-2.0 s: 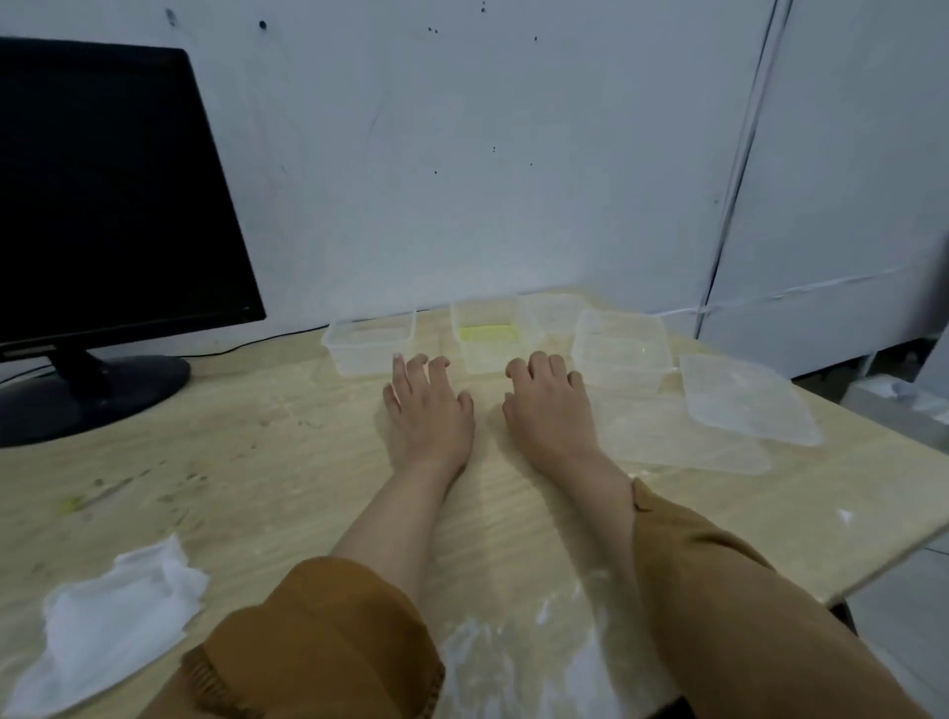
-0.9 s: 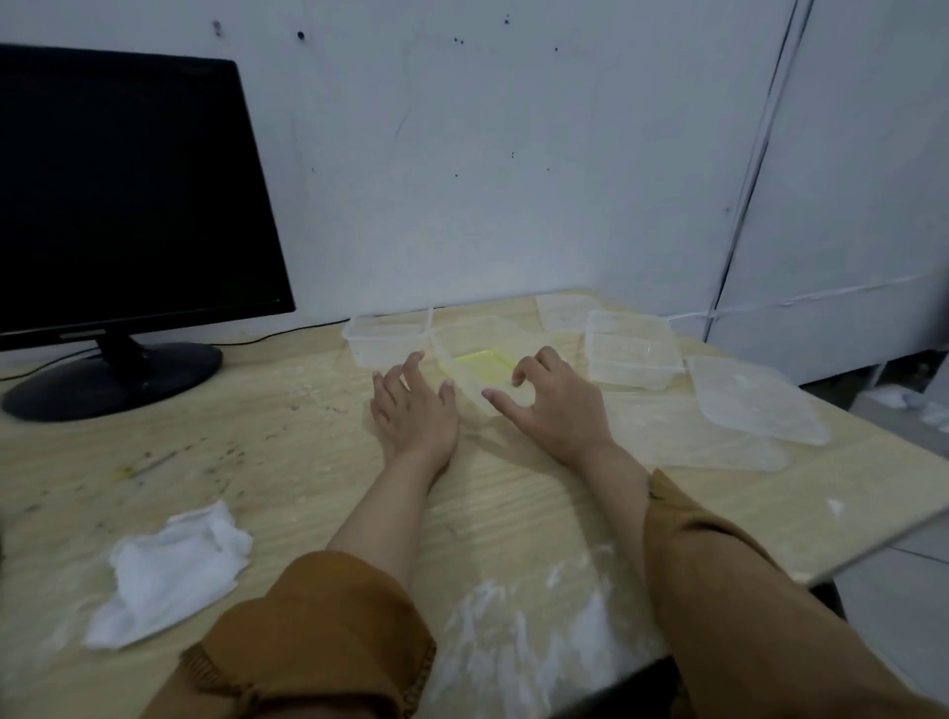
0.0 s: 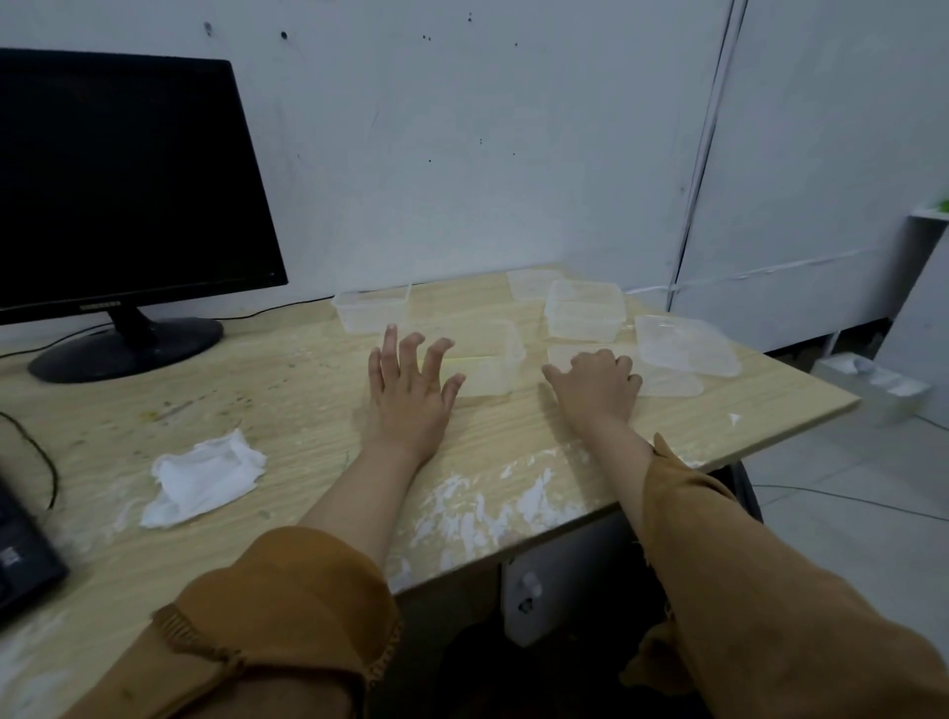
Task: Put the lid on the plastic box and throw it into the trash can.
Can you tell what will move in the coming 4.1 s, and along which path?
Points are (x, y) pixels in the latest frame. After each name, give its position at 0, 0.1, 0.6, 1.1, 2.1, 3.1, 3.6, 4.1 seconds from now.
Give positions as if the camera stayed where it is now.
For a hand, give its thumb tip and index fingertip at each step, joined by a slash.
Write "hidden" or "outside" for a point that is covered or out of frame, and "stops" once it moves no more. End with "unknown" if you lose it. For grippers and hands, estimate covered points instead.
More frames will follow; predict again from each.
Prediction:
clear plastic lid: (641, 372) (636, 370) (626, 372) (487, 287) (422, 236) (457, 341) stops
left hand: (454, 373)/(440, 342) (450, 371)/(435, 340) (439, 367)/(422, 338) (440, 369)/(422, 349) (388, 278)/(367, 269) (382, 337)/(370, 352) (391, 345)/(381, 356) (385, 337)/(370, 309)
right hand: (554, 364)/(576, 371) (546, 368)/(572, 375) (557, 363)/(545, 369) (495, 202)/(501, 204) (482, 210)/(473, 215) (523, 328)/(521, 343) (538, 337)/(531, 354) (528, 320)/(524, 317)

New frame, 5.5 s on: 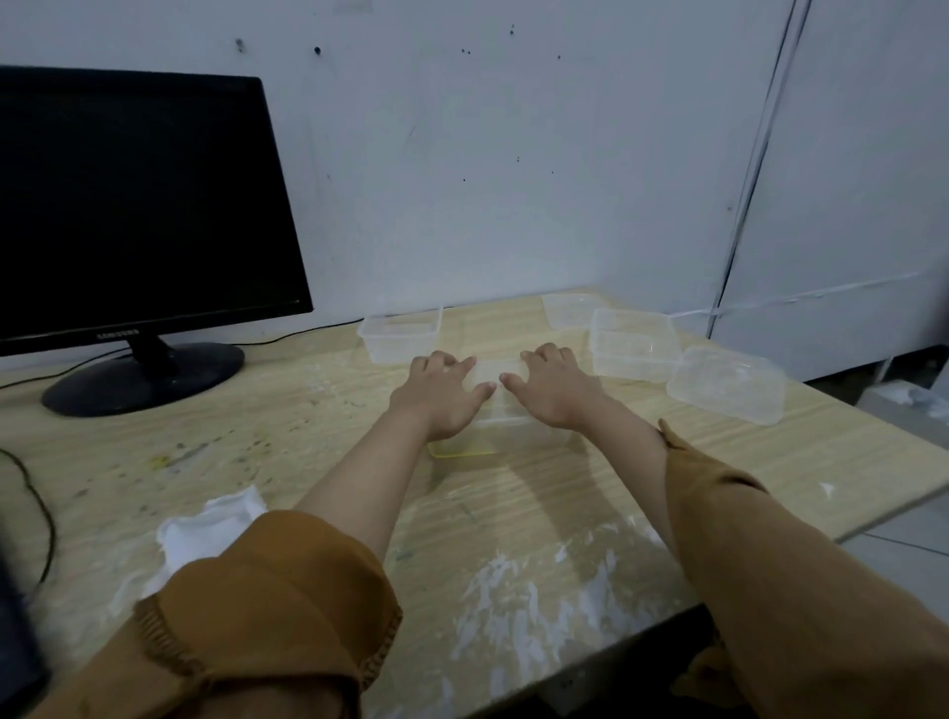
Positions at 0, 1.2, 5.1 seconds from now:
clear plastic box with yellow residue: (501, 426) outside hidden
clear plastic lid: (500, 394) outside hidden
left hand: (491, 377)/(472, 353) (880, 544)/(895, 544) outside
right hand: (503, 372)/(525, 352) outside unknown

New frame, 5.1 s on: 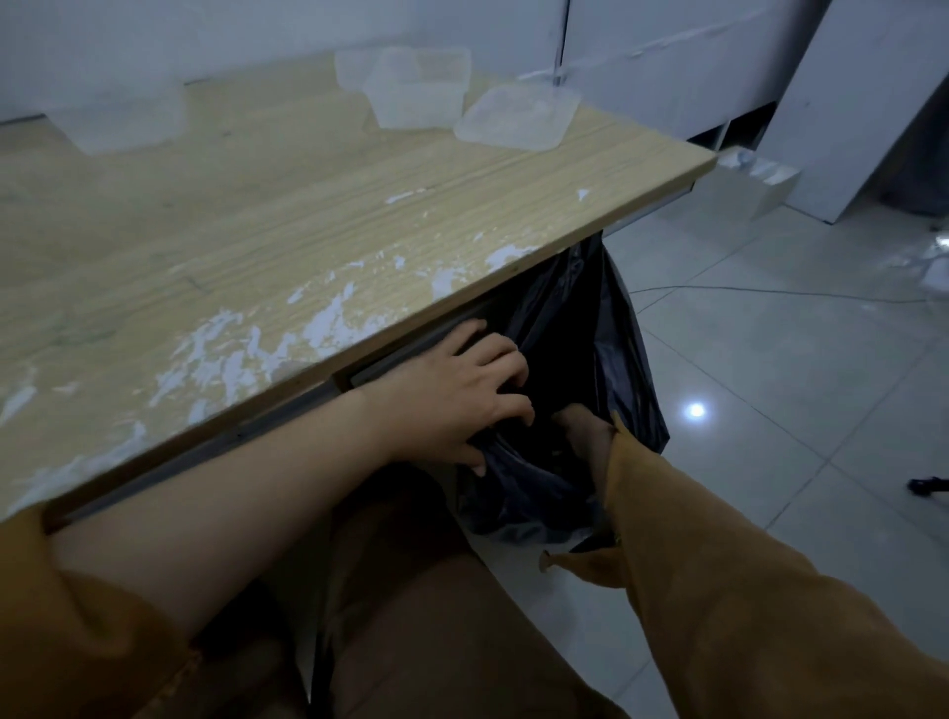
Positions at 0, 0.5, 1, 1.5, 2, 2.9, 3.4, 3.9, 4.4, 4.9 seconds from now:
clear plastic box: (417, 87) (417, 87) (417, 87) (417, 87) (417, 87) (361, 116) (232, 192) (229, 208) (229, 208) (199, 211)
clear plastic lid: (517, 116) (517, 116) (517, 116) (517, 116) (517, 116) (487, 86) (316, 23) (319, 236) (244, 185) (199, 179)
left hand: (495, 463)/(536, 409) (492, 330)/(500, 256) (476, 213)/(463, 139) (451, 218)/(436, 176) (424, 137)/(413, 106) (286, 118)/(320, 113) (26, 195)/(111, 196) (27, 110)/(40, 134) (85, 133)/(63, 121) (98, 172)/(75, 154)

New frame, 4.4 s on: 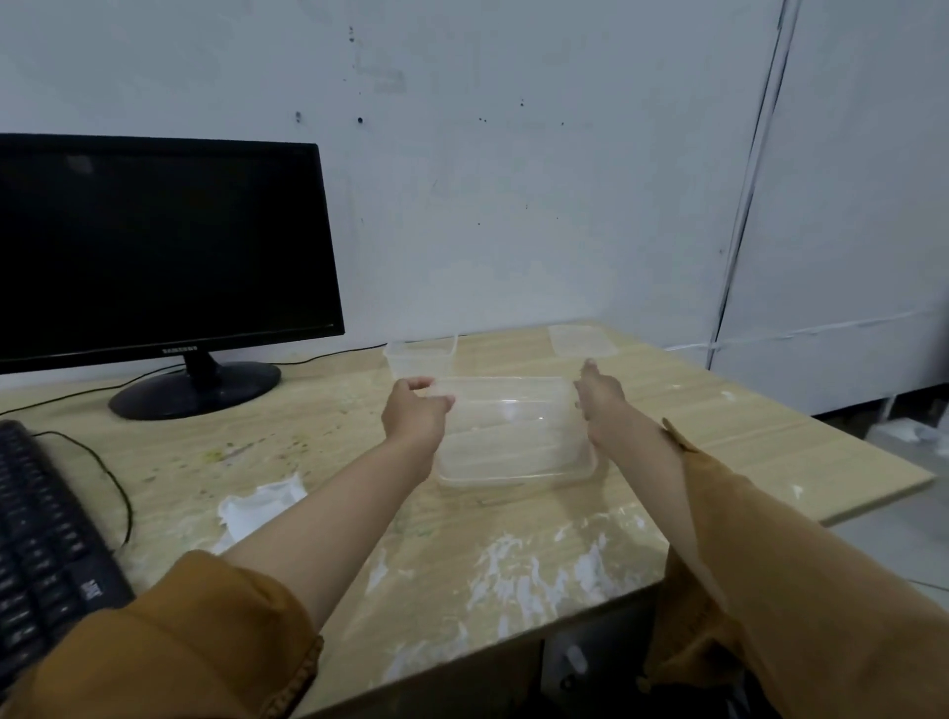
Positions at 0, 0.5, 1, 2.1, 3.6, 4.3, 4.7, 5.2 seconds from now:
clear plastic box: (509, 445) (482, 443) (472, 433) (472, 444) (908, 706) hidden hidden hidden
clear plastic lid: (513, 430) (479, 418) (470, 413) (469, 426) (857, 687) hidden hidden hidden
left hand: (447, 394)/(432, 383) (426, 407)/(413, 393) (409, 395)/(410, 381) (399, 406)/(393, 415) (714, 697)/(730, 672) (732, 515)/(723, 471) (582, 455)/(563, 429) (551, 386)/(536, 369)
right hand: (590, 359)/(581, 388) (534, 397)/(529, 382) (515, 402)/(503, 386) (525, 433)/(519, 415) (871, 590)/(888, 564) (784, 508)/(799, 526) (615, 446)/(616, 430) (558, 386)/(564, 376)

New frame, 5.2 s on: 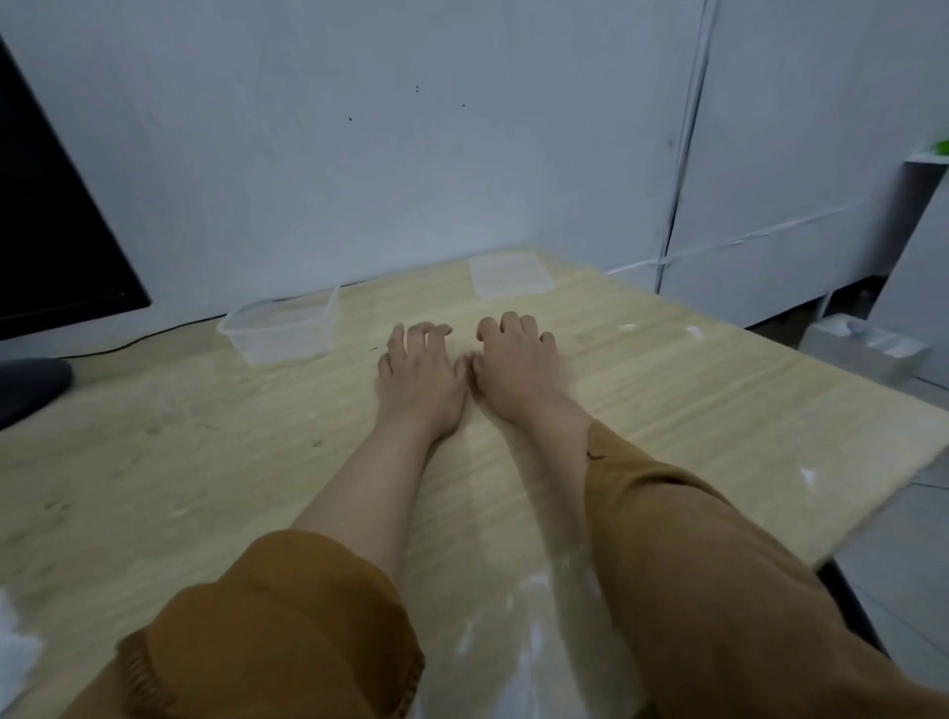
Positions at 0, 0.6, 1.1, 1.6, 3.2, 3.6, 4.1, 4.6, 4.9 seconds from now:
clear plastic box: (282, 328) (282, 328) (282, 328) (282, 328) (298, 457) (315, 456) (323, 452) (330, 438) (336, 427)
clear plastic lid: (510, 273) (510, 273) (501, 280) (499, 290) (293, 401) (313, 404) (322, 401) (329, 393) (333, 387)
left hand: (464, 349)/(444, 324) (454, 313)/(444, 284) (438, 311)/(431, 278) (383, 322)/(354, 289) (141, 450)/(132, 421) (170, 441)/(157, 417) (209, 411)/(215, 381) (273, 377)/(287, 346) (280, 363)/(290, 336)
right hand: (475, 348)/(483, 331) (470, 309)/(481, 295) (469, 307)/(475, 287) (493, 303)/(490, 293) (377, 342)/(393, 333) (409, 366)/(409, 365) (382, 371)/(375, 394) (313, 347)/(339, 354) (306, 340)/(339, 350)

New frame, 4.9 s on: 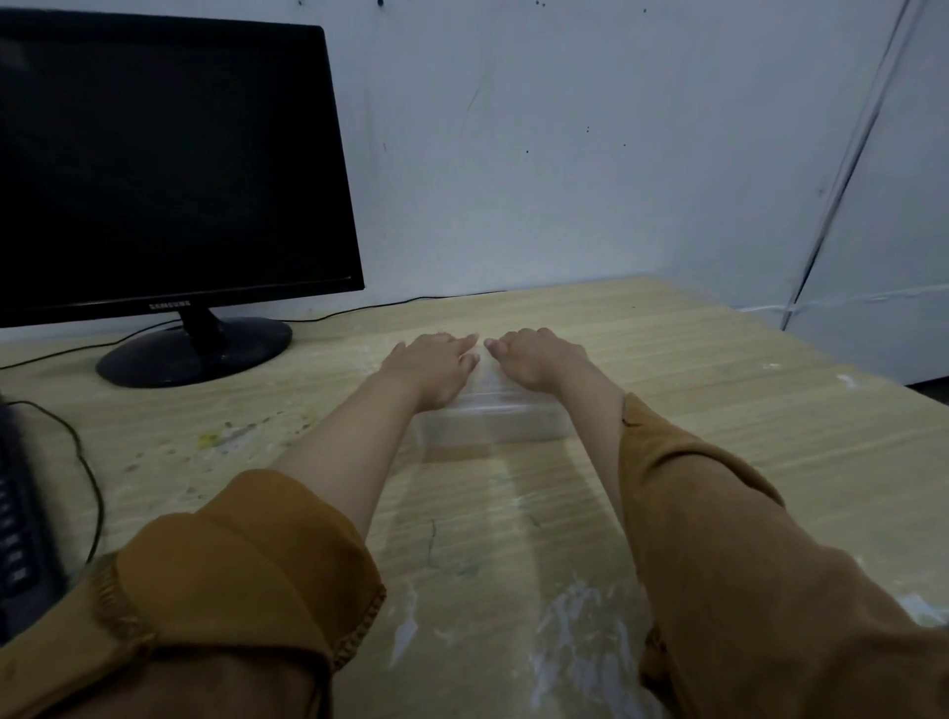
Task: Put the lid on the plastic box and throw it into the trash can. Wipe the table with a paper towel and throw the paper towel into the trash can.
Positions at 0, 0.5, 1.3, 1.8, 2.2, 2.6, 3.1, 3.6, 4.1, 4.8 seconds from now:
clear plastic box: (491, 411) (492, 408) (596, 480) outside outside outside hidden hidden hidden hidden
clear plastic lid: (488, 377) (487, 377) (601, 460) outside outside outside hidden hidden hidden hidden
white paper towel: (274, 512) (274, 512) (274, 512) (274, 512) (274, 512) (274, 512) (274, 512) (274, 512) (274, 512) (262, 474)
left hand: (473, 348)/(473, 329) (437, 336)/(434, 331) (500, 394)/(494, 420) (884, 495)/(827, 496) outside outside outside (748, 496)/(723, 376) (352, 513)/(332, 440) (218, 531)/(249, 484)
right hand: (492, 334)/(505, 347) (500, 324)/(511, 338) (648, 409)/(674, 388) outside outside outside outside (784, 438)/(802, 387) (362, 524)/(376, 444) (213, 551)/(209, 527)

